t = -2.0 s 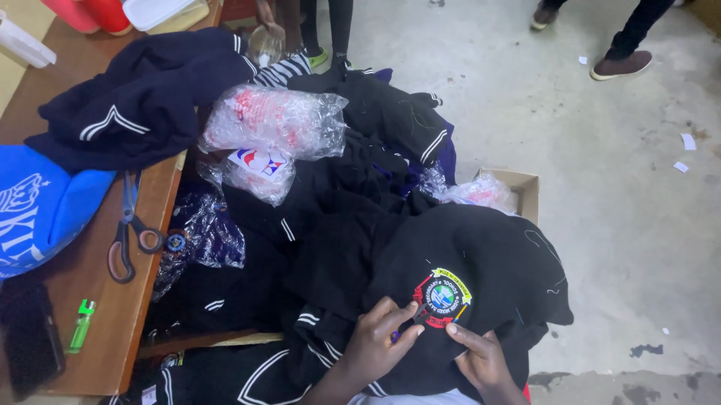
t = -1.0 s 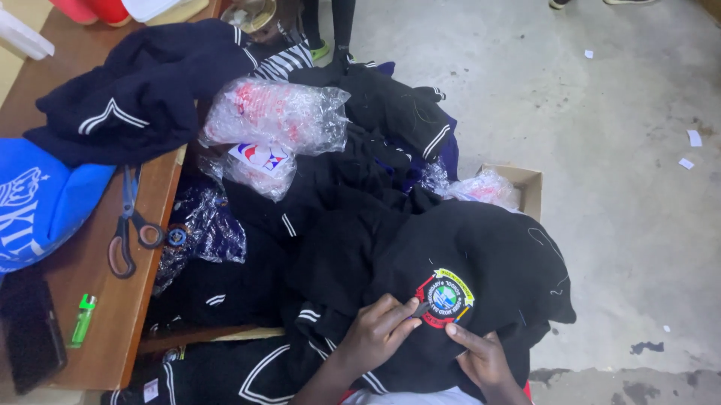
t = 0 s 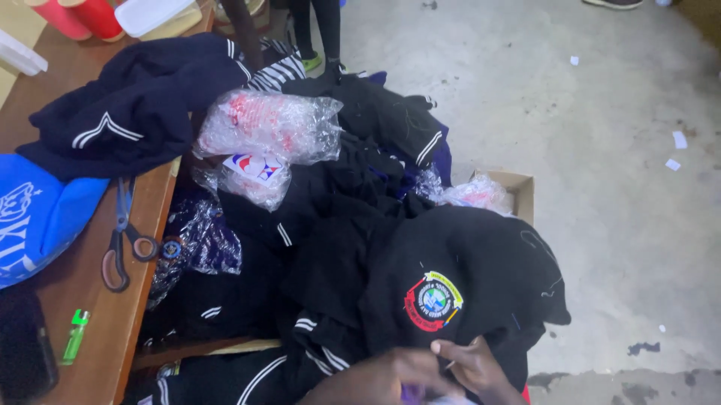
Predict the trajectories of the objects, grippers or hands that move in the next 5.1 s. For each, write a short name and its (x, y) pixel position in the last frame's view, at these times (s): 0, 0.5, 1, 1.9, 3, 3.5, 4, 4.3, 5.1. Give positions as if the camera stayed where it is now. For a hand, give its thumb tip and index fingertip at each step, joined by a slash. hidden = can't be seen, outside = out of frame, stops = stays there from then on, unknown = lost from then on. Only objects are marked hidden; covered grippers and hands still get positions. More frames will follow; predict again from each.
purple thread snips: (415, 392) (412, 317) (424, 320) (417, 320) (419, 323) (414, 311) stops
left hand: (428, 404)/(454, 356) (428, 308)/(419, 271) (422, 331)/(427, 297) (418, 328)/(427, 307) (417, 332)/(433, 318) (420, 321)/(431, 303) stops
right hand: (431, 344)/(446, 346) (431, 328)/(428, 311) (459, 312)/(442, 296) (468, 310)/(452, 297) (463, 313)/(450, 299) (460, 317)/(447, 299) (455, 320)/(445, 299) (453, 321)/(448, 293) (453, 321)/(450, 293)

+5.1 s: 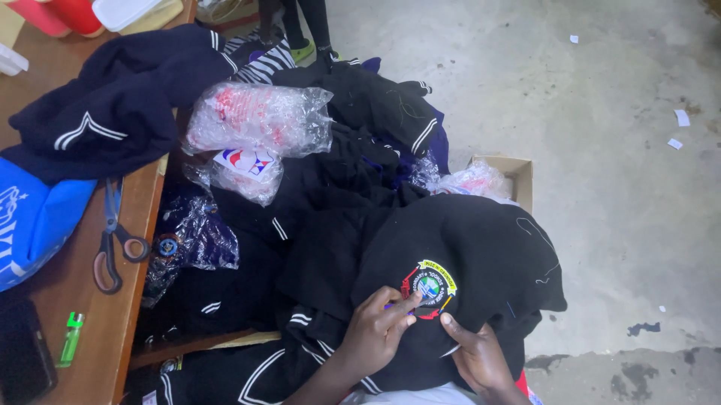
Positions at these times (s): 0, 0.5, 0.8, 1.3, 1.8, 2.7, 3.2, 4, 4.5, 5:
purple thread snips: (406, 307) (408, 305) (411, 311) (414, 312) (415, 306) (411, 310) (422, 354) (273, 237) (265, 245) (255, 244)
black sweater with school badge: (446, 279) (446, 279) (446, 280) (443, 280) (447, 279) (443, 278) (455, 280) (424, 260) (421, 260) (419, 264)
left hand: (412, 317)/(421, 294) (411, 315)/(423, 296) (412, 316)/(420, 292) (415, 304)/(433, 291) (412, 292)/(420, 280) (413, 312)/(423, 293) (436, 365)/(460, 350) (280, 228)/(281, 217) (255, 224)/(268, 222) (264, 240)/(267, 245)
right hand: (446, 314)/(443, 285) (444, 315)/(442, 290) (444, 314)/(437, 293) (442, 316)/(441, 290) (443, 313)/(438, 290) (442, 312)/(431, 291) (432, 349)/(433, 326) (401, 284)/(396, 241) (403, 291)/(395, 246) (398, 286)/(392, 246)

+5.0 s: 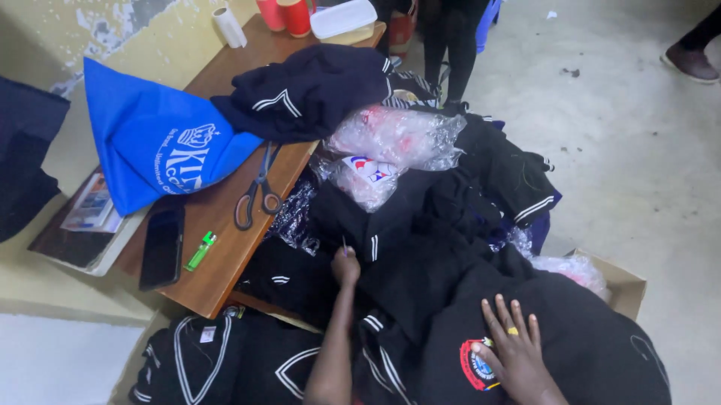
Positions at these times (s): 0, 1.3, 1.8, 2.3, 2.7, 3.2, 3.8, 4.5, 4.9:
purple thread snips: (345, 247) hidden (389, 265) (446, 320) (513, 278) (500, 398) (505, 316) (495, 325) (500, 322)
black sweater with school badge: (513, 335) (607, 368) stops
black sweater with school badge: (363, 228) (490, 286) (507, 288) (479, 294) (465, 300) (467, 306) (472, 309) (476, 307) (480, 306)
left hand: (354, 248)/(353, 253) outside (400, 260)/(406, 251) (483, 323)/(469, 295) (504, 274)/(528, 255) (501, 392)/(515, 382) (499, 325)/(515, 305) (489, 324)/(506, 315) (494, 322)/(510, 314)
right hand: (475, 347)/(485, 305) (559, 352)/(562, 308) (612, 348)/(605, 325) (497, 403)/(503, 370) (517, 350)/(503, 342) (540, 340)/(518, 334) (531, 322)/(523, 330) (541, 321)/(537, 340) (540, 323)/(539, 343)

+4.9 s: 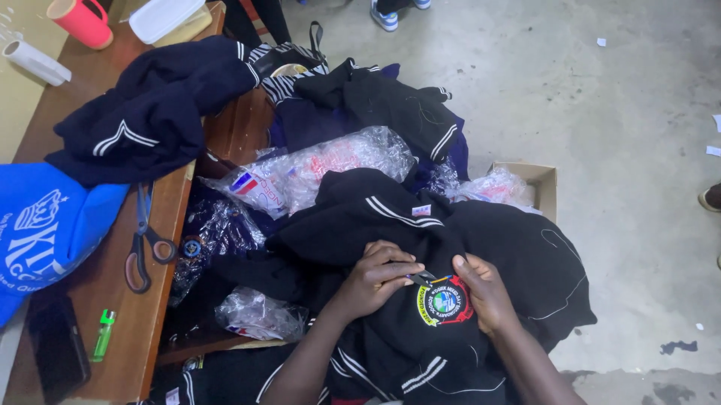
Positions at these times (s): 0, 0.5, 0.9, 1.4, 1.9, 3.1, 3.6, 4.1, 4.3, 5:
purple thread snips: (416, 278) (416, 280) (426, 275) (431, 272) (416, 286) (417, 283) (421, 282) (426, 276) stops
left hand: (411, 279)/(421, 267) (414, 284)/(422, 271) (420, 276)/(428, 265) (424, 272)/(433, 267) (422, 296)/(429, 276) (425, 291)/(433, 274) (428, 287)/(436, 278) (428, 281)/(440, 269) (429, 278)/(442, 270) (429, 287)/(442, 281)
right hand: (454, 260)/(459, 279) (453, 261)/(464, 282) (451, 265)/(464, 274) (453, 263)/(462, 272) (456, 261)/(473, 279) (458, 261)/(476, 280) (457, 262)/(477, 280) (458, 264)/(475, 279) (460, 263)/(477, 279) (465, 257)/(470, 276)

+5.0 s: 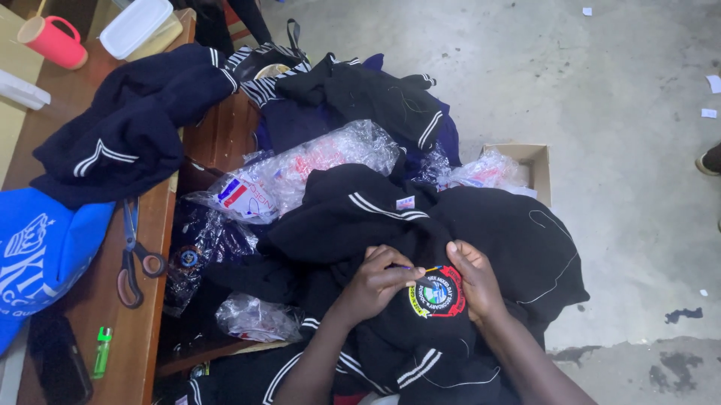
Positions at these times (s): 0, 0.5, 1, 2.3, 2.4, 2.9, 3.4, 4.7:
purple thread snips: (410, 270) (412, 267) (411, 266) (423, 326) (427, 325) (424, 323) (432, 320) (412, 320)
left hand: (413, 279)/(423, 272) (415, 274)/(427, 264) (420, 274)/(430, 261) (439, 326)/(428, 305) (440, 324)/(429, 304) (437, 318)/(427, 301) (443, 321)/(431, 300) (413, 322)/(413, 307)
right hand: (447, 246)/(454, 265) (448, 248)/(461, 268) (455, 245)/(462, 270) (445, 260)/(456, 283) (446, 258)/(454, 283) (442, 256)/(442, 283) (442, 255)/(442, 283) (443, 286)/(429, 285)

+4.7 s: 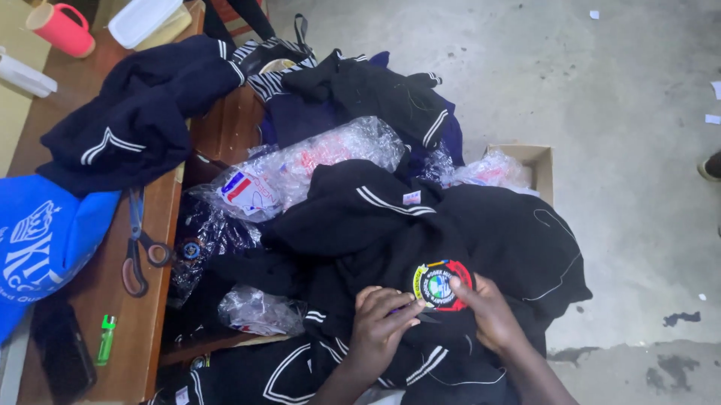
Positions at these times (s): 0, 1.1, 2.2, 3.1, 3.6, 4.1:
purple thread snips: (418, 316) (415, 309) (413, 312) (416, 331) (421, 319) (420, 319)

